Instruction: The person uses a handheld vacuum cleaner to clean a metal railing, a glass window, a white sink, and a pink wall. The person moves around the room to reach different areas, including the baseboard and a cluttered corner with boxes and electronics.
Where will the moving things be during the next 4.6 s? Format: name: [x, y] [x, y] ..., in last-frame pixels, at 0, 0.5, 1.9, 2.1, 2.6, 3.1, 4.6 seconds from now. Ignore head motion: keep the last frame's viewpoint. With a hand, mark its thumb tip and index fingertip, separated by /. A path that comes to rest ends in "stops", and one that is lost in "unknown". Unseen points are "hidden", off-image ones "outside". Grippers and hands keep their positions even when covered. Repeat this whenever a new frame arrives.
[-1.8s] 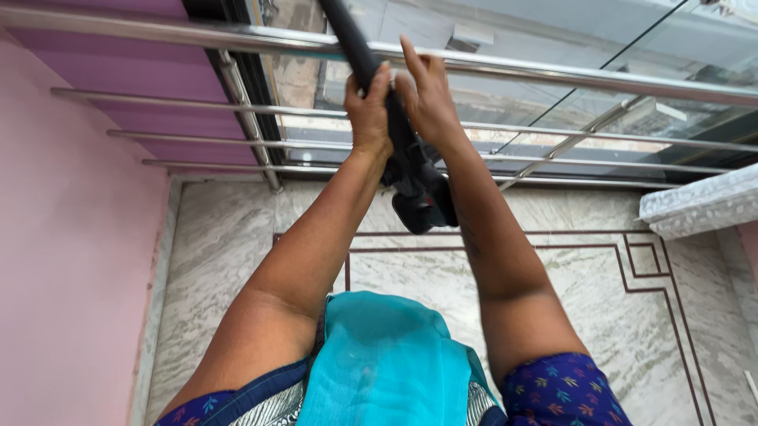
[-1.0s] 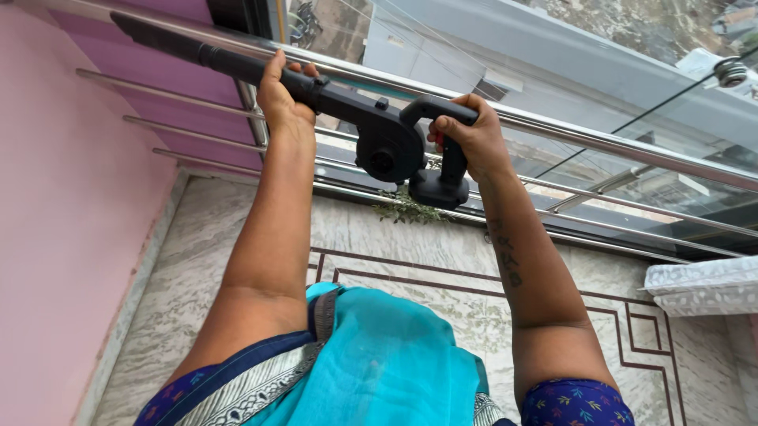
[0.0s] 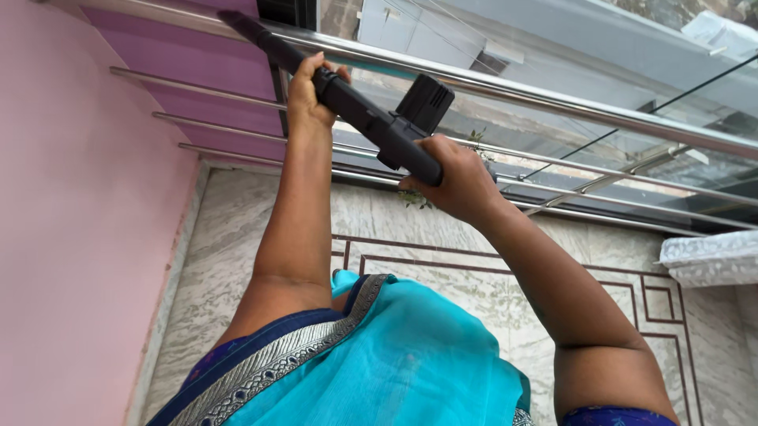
black handheld vacuum cleaner: [373, 125] [379, 157] [437, 216] [444, 219] [471, 237] [494, 248] [524, 245]
left hand: [320, 52]/[321, 62] [342, 118]/[351, 128] [430, 171]/[425, 172] [438, 170]/[424, 158] [457, 192]/[429, 175] [484, 205]/[468, 194] [526, 211]/[501, 184]
right hand: [401, 189]/[415, 152] [384, 178]/[413, 151] [446, 276]/[472, 247] [459, 280]/[485, 248] [495, 292]/[534, 251] [519, 298]/[549, 259] [530, 284]/[555, 256]

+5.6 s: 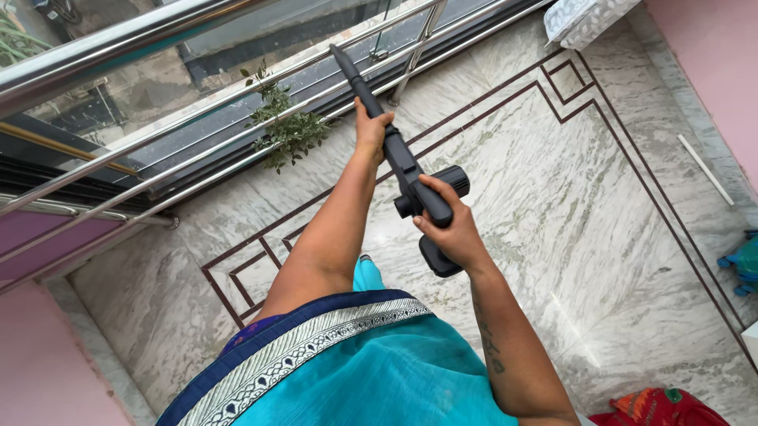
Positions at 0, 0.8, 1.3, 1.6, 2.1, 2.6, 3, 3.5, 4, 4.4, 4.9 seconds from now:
black handheld vacuum cleaner: [402, 160] [417, 164] [449, 132] [445, 128] [454, 117] [457, 112] [463, 109] [482, 105] [501, 106] [513, 104] [519, 99]
left hand: [392, 114]/[356, 96] [402, 121]/[373, 106] [436, 89]/[404, 70] [433, 86]/[399, 69] [443, 78]/[408, 64] [436, 74]/[407, 60] [441, 69]/[413, 59] [460, 65]/[434, 53] [476, 69]/[451, 55] [490, 62]/[456, 49] [503, 62]/[466, 43]
right hand: [414, 219]/[420, 177] [429, 205]/[442, 165] [458, 182]/[475, 140] [455, 173]/[471, 135] [466, 163]/[482, 122] [481, 153]/[491, 113] [491, 153]/[503, 106] [511, 150]/[523, 106] [531, 143]/[543, 104] [545, 145]/[560, 104] [552, 137]/[568, 97]

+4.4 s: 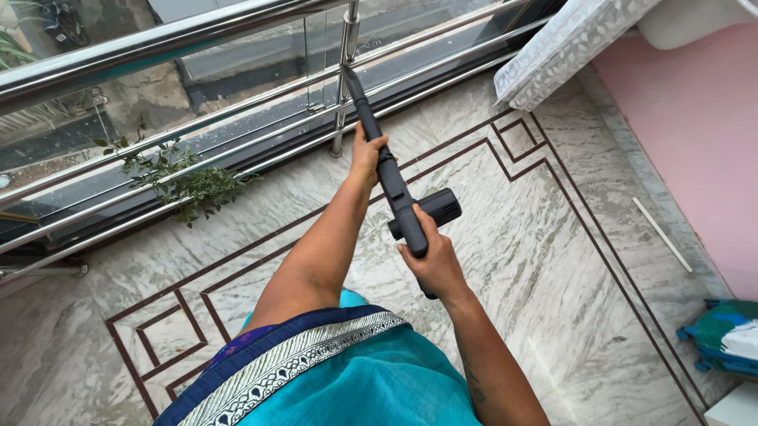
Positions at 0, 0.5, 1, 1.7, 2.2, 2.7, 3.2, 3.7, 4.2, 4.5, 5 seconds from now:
black handheld vacuum cleaner: [394, 187] [402, 181] [415, 174] [426, 167] [427, 163] [435, 152] [452, 138] [472, 130] [492, 122] [497, 118] [515, 116]
left hand: [386, 137]/[357, 119] [399, 138]/[367, 115] [407, 134]/[374, 112] [421, 132]/[390, 110] [420, 127]/[389, 105] [430, 118]/[400, 97] [447, 107]/[416, 87] [458, 101]/[427, 81] [471, 93]/[438, 77] [477, 88]/[444, 72] [493, 88]/[460, 70]
right hand: [399, 244]/[415, 202] [413, 233]/[429, 192] [428, 222]/[440, 181] [436, 215]/[451, 175] [439, 214]/[452, 173] [444, 200]/[459, 159] [461, 180]/[476, 140] [491, 167]/[503, 128] [523, 158]/[530, 119] [527, 155]/[535, 116] [548, 150]/[557, 113]

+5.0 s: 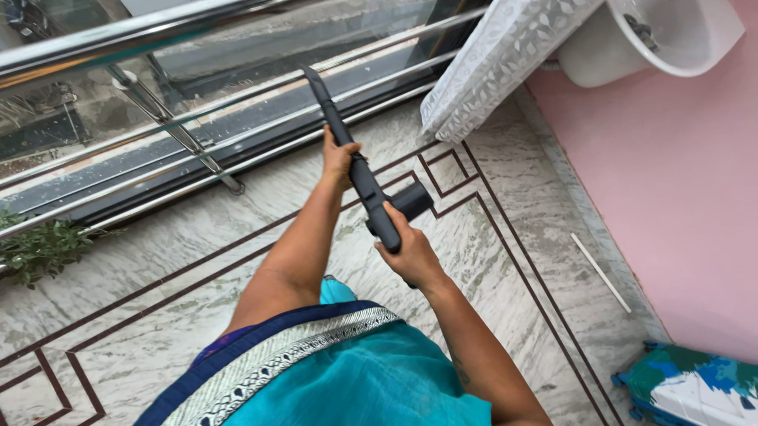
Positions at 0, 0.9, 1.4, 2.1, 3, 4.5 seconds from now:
black handheld vacuum cleaner: [367, 187] [423, 161] [441, 150] [448, 136] [504, 133] [697, 116]
left hand: [360, 147]/[327, 123] [418, 127]/[389, 103] [436, 118]/[408, 94] [445, 109]/[424, 83] [484, 107]/[459, 85] [681, 70]/[653, 33]
right hand: [376, 244]/[386, 199] [430, 207]/[445, 168] [447, 189]/[465, 152] [455, 171]/[473, 136] [537, 160]/[548, 125] [716, 173]/outside

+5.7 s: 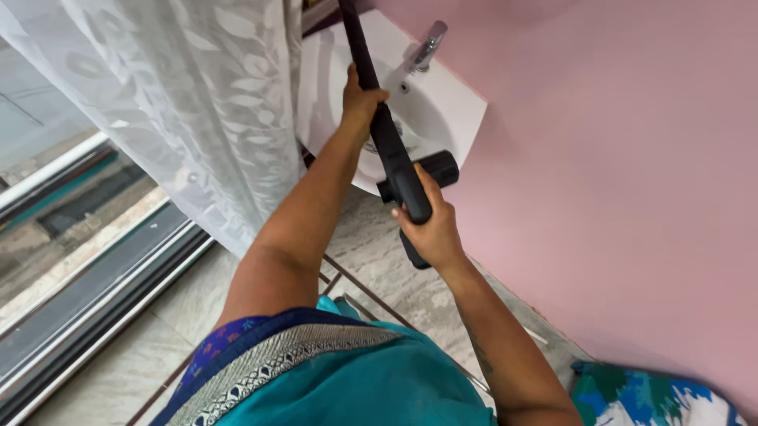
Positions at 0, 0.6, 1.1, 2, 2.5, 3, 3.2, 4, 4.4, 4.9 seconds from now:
black handheld vacuum cleaner: [390, 146] [424, 114] [407, 79] [387, 83] [417, 92] [436, 100] [423, 93] [465, 123] [463, 137] [466, 142]
left hand: [387, 104]/[355, 69] [424, 70]/[386, 24] [411, 29]/outside [406, 36]/outside [441, 41]/outside [463, 34]/outside [448, 33]/outside [488, 59]/[464, 15] [486, 77]/[461, 29] [491, 88]/[470, 40]
right hand: [396, 216]/[416, 170] [423, 184]/[448, 129] [398, 161]/[429, 111] [357, 137]/[380, 123] [381, 154]/[409, 137] [402, 161]/[426, 147] [398, 160]/[419, 144] [435, 188]/[457, 177] [437, 200]/[459, 185] [433, 208]/[454, 196]

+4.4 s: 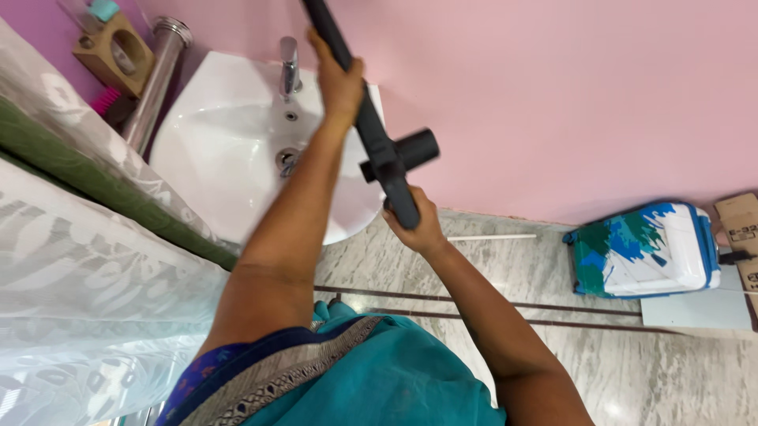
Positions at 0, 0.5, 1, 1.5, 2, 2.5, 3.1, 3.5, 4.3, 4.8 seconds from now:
black handheld vacuum cleaner: [373, 136] [378, 139] [430, 159] [451, 152] [475, 134] [528, 117] [545, 110] [555, 130] [566, 159] [582, 156]
left hand: [360, 60]/[306, 24] [371, 70]/[323, 31] [447, 89]/[417, 29] [469, 81]/[443, 18] [494, 56]/outside unknown
right hand: [384, 211]/[396, 187] [385, 221]/[398, 200] [402, 236]/[422, 219] [420, 233]/[440, 219] [450, 227]/[471, 213] [493, 214]/[517, 199] [504, 207]/[527, 192] [529, 220]/[547, 206] [534, 243]/[553, 227] [562, 246]/[580, 229]

